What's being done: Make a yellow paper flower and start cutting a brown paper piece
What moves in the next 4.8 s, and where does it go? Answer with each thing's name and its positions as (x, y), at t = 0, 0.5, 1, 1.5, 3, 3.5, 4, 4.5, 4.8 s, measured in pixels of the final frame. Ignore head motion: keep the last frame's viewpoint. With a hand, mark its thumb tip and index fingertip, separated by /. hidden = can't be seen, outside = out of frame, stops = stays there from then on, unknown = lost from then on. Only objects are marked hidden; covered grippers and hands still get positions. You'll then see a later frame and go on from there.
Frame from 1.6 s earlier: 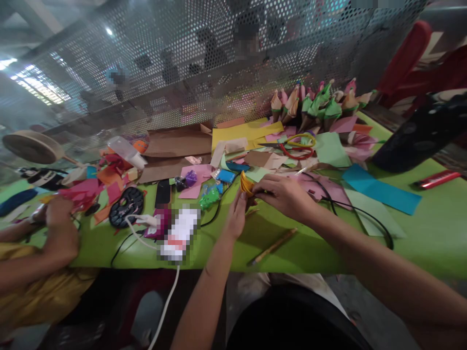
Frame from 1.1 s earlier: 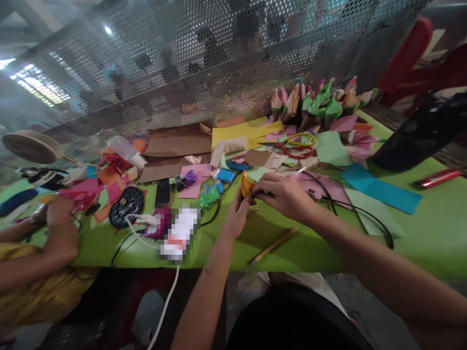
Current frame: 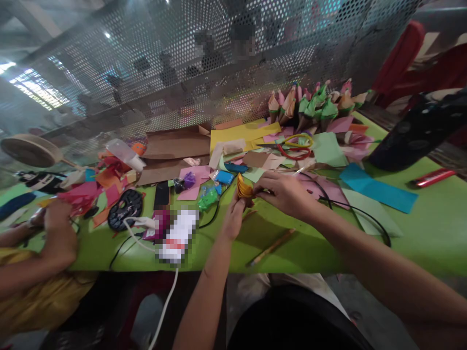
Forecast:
left hand: (244, 198)/(247, 187) (242, 196)/(242, 183) (240, 196)/(239, 182) (239, 195)/(238, 182) (239, 196)/(239, 183) (245, 197)/(241, 181) stops

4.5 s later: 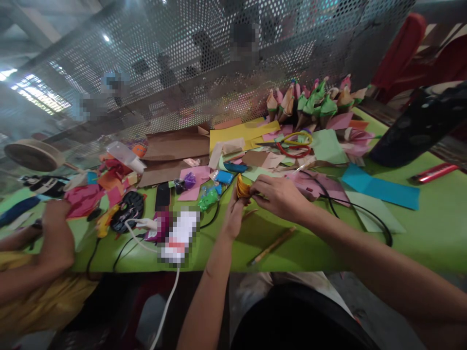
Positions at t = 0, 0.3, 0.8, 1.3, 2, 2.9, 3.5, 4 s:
left hand: (244, 197)/(242, 182) (247, 197)/(243, 182) (245, 197)/(242, 182) (235, 194)/(235, 184) (239, 195)/(236, 181) stops
right hand: (254, 194)/(251, 197) (253, 196)/(251, 199) (253, 195)/(252, 198) (265, 209)/(261, 212) (260, 197)/(246, 195) stops

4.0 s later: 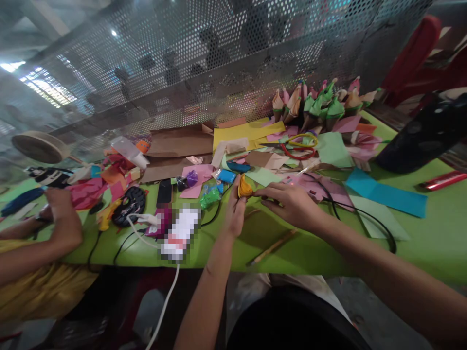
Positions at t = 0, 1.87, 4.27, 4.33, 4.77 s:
pink hot glue gun: (302, 183) (298, 180) (272, 195) (271, 195) (285, 180)
right hand: (264, 200)/(250, 195) (292, 194)/(300, 194) (276, 205)/(289, 206) (275, 205)/(287, 206) (286, 186)/(299, 193)

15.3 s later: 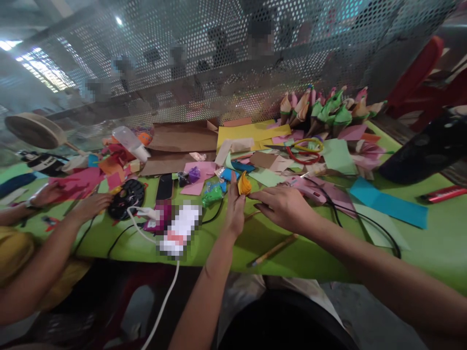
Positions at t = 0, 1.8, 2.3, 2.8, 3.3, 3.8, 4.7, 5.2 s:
pink hot glue gun: (304, 185) (295, 186) (295, 167) (280, 183) (277, 185) (276, 186) stops
right hand: (258, 203)/(248, 200) (303, 190)/(305, 189) (291, 180)/(293, 182) (274, 195)/(284, 199) (271, 194)/(299, 201) (271, 196)/(294, 203) (271, 194)/(292, 202) (268, 197)/(282, 202)

